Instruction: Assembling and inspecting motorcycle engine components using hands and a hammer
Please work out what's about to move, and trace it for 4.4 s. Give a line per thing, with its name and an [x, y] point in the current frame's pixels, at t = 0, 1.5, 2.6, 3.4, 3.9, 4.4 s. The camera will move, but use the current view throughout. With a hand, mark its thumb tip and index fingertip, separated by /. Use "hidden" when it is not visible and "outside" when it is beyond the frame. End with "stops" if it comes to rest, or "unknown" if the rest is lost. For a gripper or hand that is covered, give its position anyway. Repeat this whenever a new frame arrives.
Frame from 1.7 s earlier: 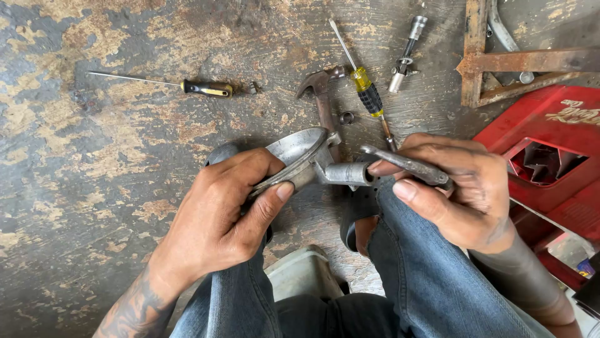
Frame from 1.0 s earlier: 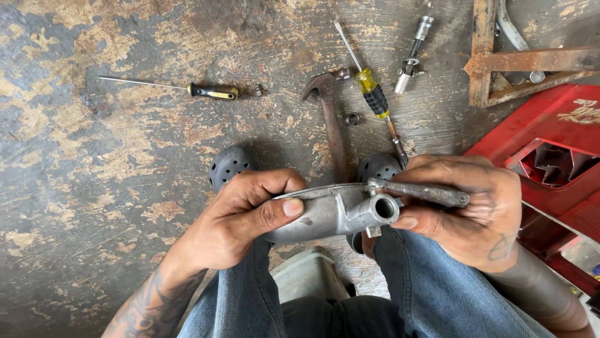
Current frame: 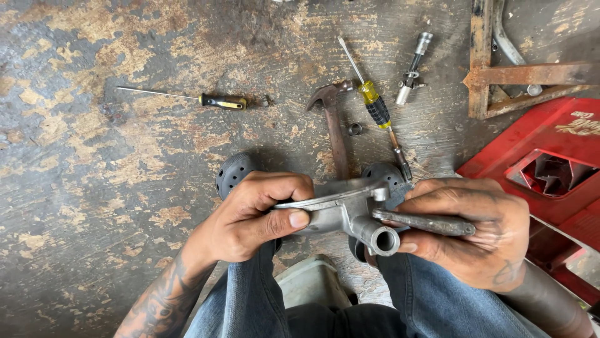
round aluminium clutch cover: [328, 207] [320, 170] [281, 95] [246, 61] [228, 49] [240, 48]
steel shaft with curved lever arm: [427, 223] [419, 218] [472, 133] [442, 153] [457, 161] [472, 170]
thin screwdriver with black and yellow handle: [201, 99] [201, 99] [201, 99] [201, 99] [201, 99] [202, 59]
left hand: [307, 216]/[296, 228] [314, 227]/[292, 221] [298, 132]/[295, 129] [277, 98]/[271, 103] [264, 89]/[258, 92] [269, 105]/[271, 79]
right hand: [400, 251]/[405, 214] [402, 245]/[393, 210] [468, 140]/[455, 122] [434, 164]/[433, 156] [450, 172]/[450, 164] [464, 184]/[464, 171]

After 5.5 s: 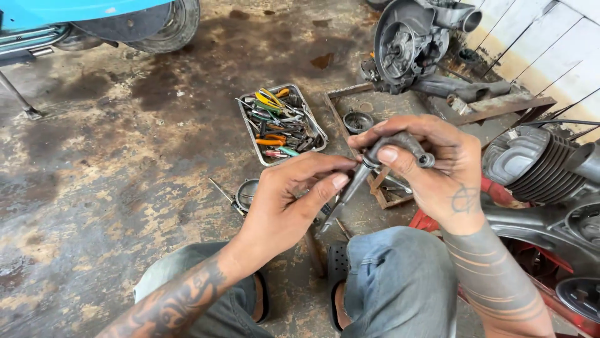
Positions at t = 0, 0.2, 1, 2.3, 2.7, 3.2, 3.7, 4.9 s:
steel shaft with curved lever arm: [369, 161] [360, 162] [363, 162] [371, 184] [369, 172] [359, 159] [353, 171] [344, 170]
left hand: [340, 182]/[352, 167] [335, 186]/[345, 167] [345, 193]/[348, 166] [357, 212]/[355, 186] [357, 201]/[357, 175] [353, 176]/[350, 158] [344, 167]/[357, 163] [327, 179]/[329, 158]
right hand: [381, 158]/[383, 131] [369, 162]/[370, 138] [382, 163]/[381, 140] [398, 184]/[394, 167] [391, 171]/[392, 147] [370, 167]/[383, 142] [365, 176]/[372, 148] [354, 185]/[353, 164]

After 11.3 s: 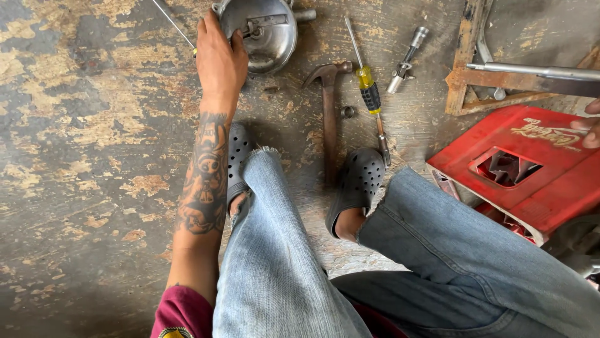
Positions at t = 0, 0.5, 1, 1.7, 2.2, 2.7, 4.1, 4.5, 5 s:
round aluminium clutch cover: [258, 33] [254, 39] [254, 39] [254, 39] [254, 39] [254, 39] [245, 29] [244, 34] [235, 42]
steel shaft with curved lever arm: hidden hidden [536, 92] [537, 91] [531, 92] [506, 76] [360, 26] [357, 29] [359, 51]
left hand: [235, 35]/[212, 13] [277, 85]/[280, 76] [275, 103]/[280, 92] [243, 34]/[254, 24] [237, 32]/[251, 19] [234, 30]/[247, 18] [212, 19]/outside [204, 27]/[195, 4] [190, 15]/outside

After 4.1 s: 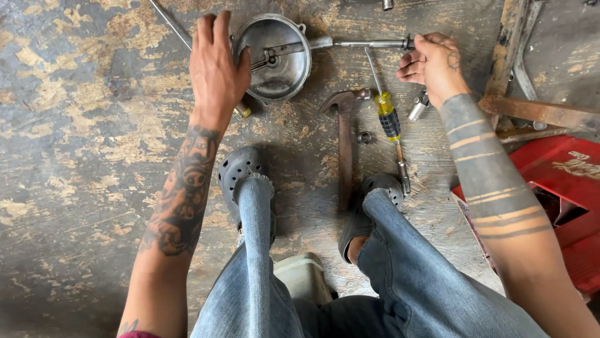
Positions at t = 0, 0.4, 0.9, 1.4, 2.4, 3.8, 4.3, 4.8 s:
round aluminium clutch cover: [272, 58] [273, 61] [255, 77] [296, 324] hidden hidden hidden hidden
steel shaft with curved lever arm: [394, 43] [391, 46] [388, 71] [512, 256] hidden hidden hidden hidden
left hand: [245, 49]/[230, 16] [240, 55]/[232, 36] [220, 52]/[220, 34] [196, 168]/[194, 120] unknown
right hand: [421, 37]/[416, 46] [414, 41]/[412, 46] [409, 67]/[412, 76] [597, 264]/[533, 250] unknown

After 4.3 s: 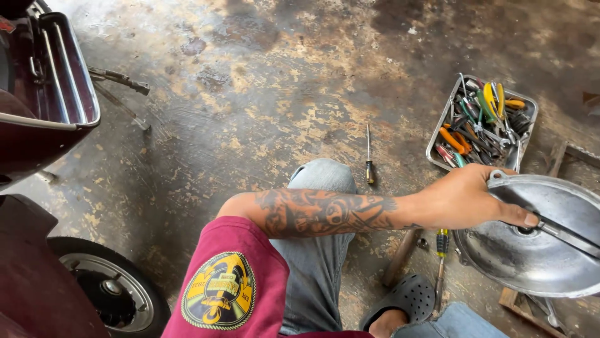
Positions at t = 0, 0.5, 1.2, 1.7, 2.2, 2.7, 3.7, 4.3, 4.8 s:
round aluminium clutch cover: [532, 235] [525, 230] [465, 233] [452, 227] [436, 232] [440, 243] [466, 242] [481, 276] [482, 277]
steel shaft with curved lever arm: hidden hidden [597, 308] outside outside outside outside outside outside
left hand: [529, 223]/[521, 200] [511, 219]/[519, 210] [473, 219]/[470, 211] [461, 216]/[457, 211] [451, 222]/[450, 216] [454, 230]/[454, 221] [471, 236]/[478, 218] [486, 264]/[488, 252] [482, 263]/[487, 254]

